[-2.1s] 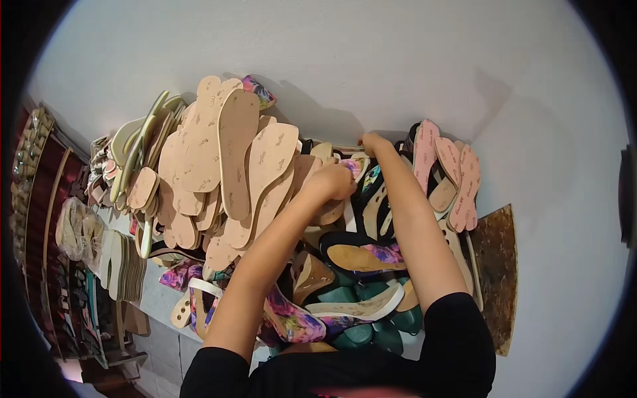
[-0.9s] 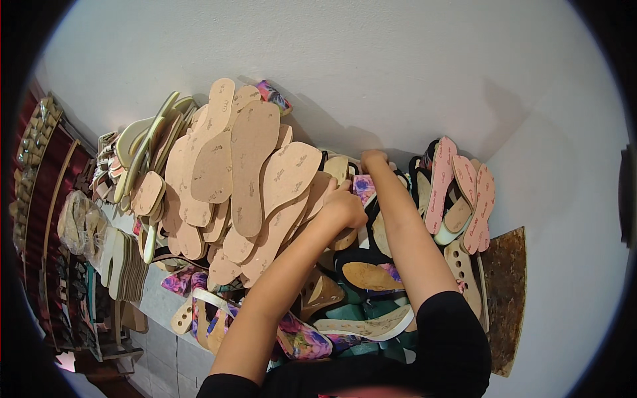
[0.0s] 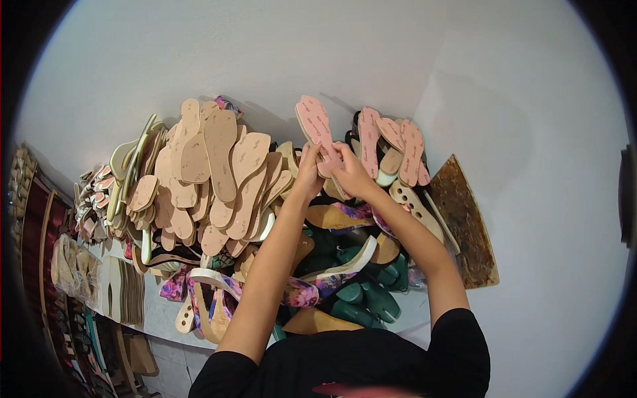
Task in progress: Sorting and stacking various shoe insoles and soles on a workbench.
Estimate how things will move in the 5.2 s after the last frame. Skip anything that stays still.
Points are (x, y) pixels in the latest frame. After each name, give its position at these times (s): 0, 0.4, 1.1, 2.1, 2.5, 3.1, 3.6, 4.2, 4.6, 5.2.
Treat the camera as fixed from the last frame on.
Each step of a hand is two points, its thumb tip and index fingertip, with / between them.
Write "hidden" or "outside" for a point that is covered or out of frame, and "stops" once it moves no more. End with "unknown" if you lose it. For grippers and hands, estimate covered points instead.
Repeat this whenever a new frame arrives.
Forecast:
pink printed insoles with pale backs: (318, 134) (337, 147) (238, 214) (132, 272) (118, 275) (105, 290) (102, 282) (103, 278) (118, 279) (125, 287)
left hand: (317, 143)/(322, 141) (323, 162)/(330, 152) (224, 241)/(233, 215) (141, 301)/(130, 281) (128, 303)/(112, 282) (96, 283)/(95, 263) (96, 288)/(115, 293) (96, 277)/(112, 289) (107, 287)/(114, 283) (123, 298)/(125, 290)
right hand: (327, 163)/(334, 144) (370, 174)/(368, 151) (234, 279)/(252, 241) (141, 296)/(143, 276) (118, 266)/(121, 248) (96, 275)/(99, 256) (97, 265)/(93, 244) (96, 256)/(93, 237) (116, 258)/(120, 240) (117, 268)/(121, 255)

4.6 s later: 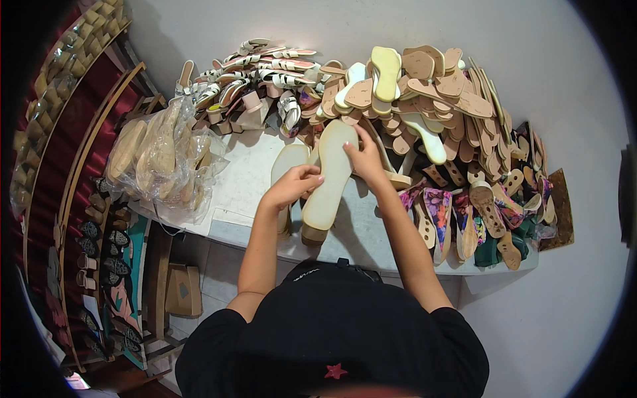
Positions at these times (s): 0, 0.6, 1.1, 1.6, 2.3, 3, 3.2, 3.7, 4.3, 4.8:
pink printed insoles with pale backs: (330, 173) (320, 188) (322, 191) (321, 192) (320, 187) stops
left hand: (323, 179)/(323, 178) (313, 204)/(310, 194) (318, 206)/(308, 194) (290, 204)/(312, 194) (292, 196)/(295, 180) (458, 213)/(460, 204) (499, 227)/(500, 218) (522, 212)/(523, 205) (542, 169)/(537, 164) (529, 157)/(520, 149)
right hand: (343, 145)/(351, 127) (327, 160)/(341, 145) (336, 163)/(346, 152) (344, 202)/(346, 183) (345, 207)/(349, 184) (480, 227)/(477, 213) (512, 238)/(513, 233) (537, 222)/(536, 219) (550, 172)/(549, 172) (535, 165)/(543, 167)

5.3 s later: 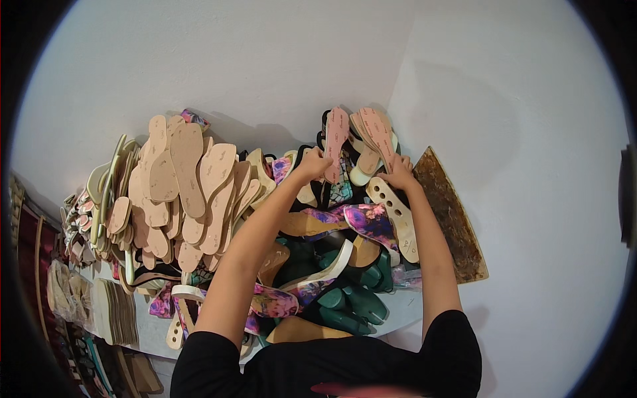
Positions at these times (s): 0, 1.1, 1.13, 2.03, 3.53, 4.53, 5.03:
pink printed insoles with pale backs: (378, 137) (369, 152) (369, 152) (369, 152) (369, 152) (360, 149) (296, 158)
tan and white insoles: (362, 134) (377, 126) (380, 123) (239, 137) (128, 147) (116, 185) (116, 185)
tan insoles with cream edges: hidden (405, 132) (407, 132) (281, 169) (184, 165) stops
left hand: (330, 159)/(324, 159) (362, 151)/(358, 136) (360, 144)/(357, 135) (191, 208)/(203, 194) (111, 162)/(100, 153) (333, 189)/(326, 179) (256, 221)/(269, 205)
right hand: (382, 176)/(394, 153) (404, 155)/(407, 152) (405, 154)/(409, 152) (268, 179)/(281, 165) (265, 156)/(279, 138) (352, 161)/(362, 152) (291, 201)/(303, 167)

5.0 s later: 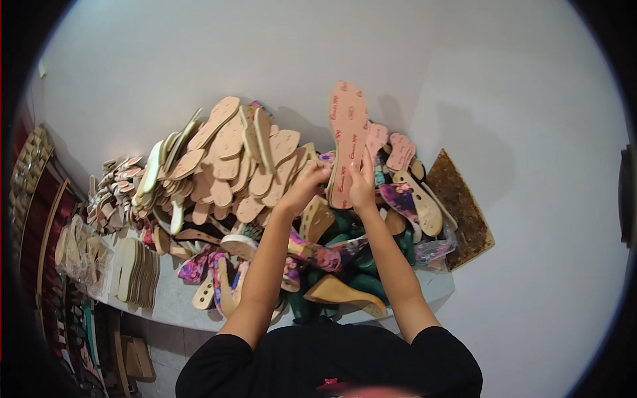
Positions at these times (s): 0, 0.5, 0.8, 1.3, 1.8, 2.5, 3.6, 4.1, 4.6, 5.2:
pink printed insoles with pale backs: (347, 144) (196, 207) (182, 220) (181, 214) (151, 215) (117, 225) (109, 246) (117, 262) (126, 257) (128, 260)
left hand: (326, 171)/(332, 166) (162, 213)/(204, 197) (151, 221)/(183, 207) (154, 218)/(185, 202) (134, 221)/(152, 209) (106, 228)/(119, 220) (107, 251)/(113, 245) (111, 264)/(117, 262) (127, 284)/(114, 264) (129, 286)/(118, 268)
right hand: (350, 162)/(359, 142) (198, 260)/(212, 217) (183, 268)/(191, 233) (181, 261)/(186, 226) (154, 257)/(152, 225) (119, 262)/(117, 237) (113, 264)/(114, 251) (118, 233)/(123, 219) (131, 233)/(135, 224) (136, 237)/(139, 231)

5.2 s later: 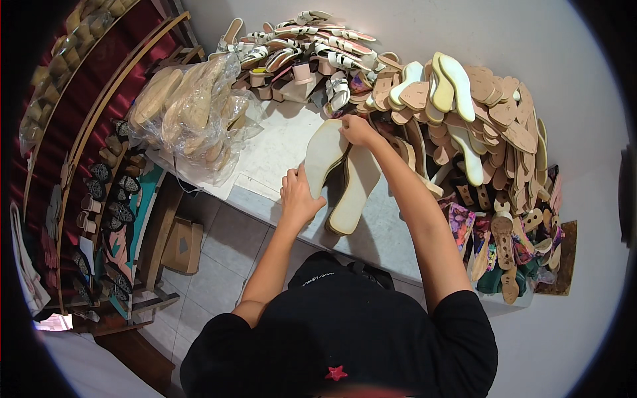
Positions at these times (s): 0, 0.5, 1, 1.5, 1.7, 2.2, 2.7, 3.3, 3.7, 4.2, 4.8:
pink printed insoles with pale backs: (556, 192) (556, 192) (556, 192) (556, 192) (556, 192) (556, 192) (556, 192) (556, 192) (558, 191) (550, 189) (556, 176)
left hand: (320, 200)/(300, 166) (321, 201)/(302, 166) (321, 199)/(302, 166) (322, 203)/(300, 166) (321, 204)/(299, 167) (336, 171)/(313, 145) (473, 212)/(472, 185) (552, 231)/(553, 214) (555, 207)/(549, 199) (544, 200)/(539, 193) (556, 189)/(553, 185)
right hand: (339, 131)/(342, 124) (341, 131)/(342, 121) (340, 135)/(342, 123) (338, 136)/(342, 121) (333, 140)/(337, 121) (369, 142)/(371, 127) (498, 200)/(503, 193) (559, 234)/(561, 231) (565, 215)/(566, 216) (545, 199)/(556, 206) (555, 200)/(554, 201)

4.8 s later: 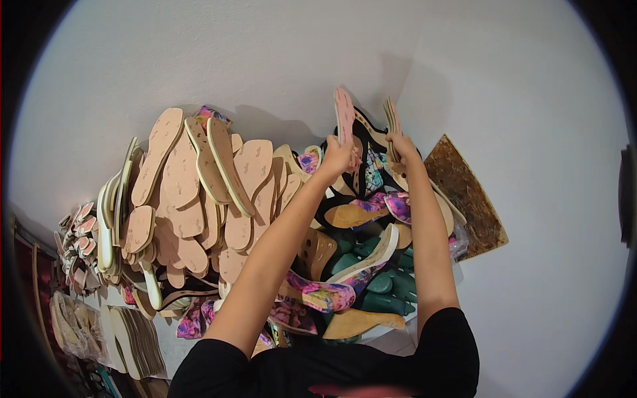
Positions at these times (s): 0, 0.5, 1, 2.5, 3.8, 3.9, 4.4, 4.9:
pink printed insoles with pale backs: (344, 124) (298, 160) (226, 262) (119, 337) (109, 334) (115, 334) (119, 329) (110, 338)
pink printed insoles with pale backs: (393, 127) (343, 173) (249, 260) (127, 330) (132, 330) (134, 327) (143, 326) (129, 337)
grey-backed insole: hidden hidden (181, 376) (150, 370) (97, 393) stops
left hand: (351, 143)/(346, 141) (299, 195)/(306, 188) (236, 307)/(223, 276) (139, 355)/(127, 337) (107, 336)/(104, 328) (110, 334)/(105, 326) (116, 330)/(108, 321) (120, 340)/(122, 335)
right hand: (387, 141)/(392, 141) (342, 220)/(337, 200) (253, 327)/(250, 293) (206, 359)/(204, 345) (147, 362)/(148, 339) (144, 359)/(153, 341) (148, 349)/(160, 336) (135, 361)/(144, 337)

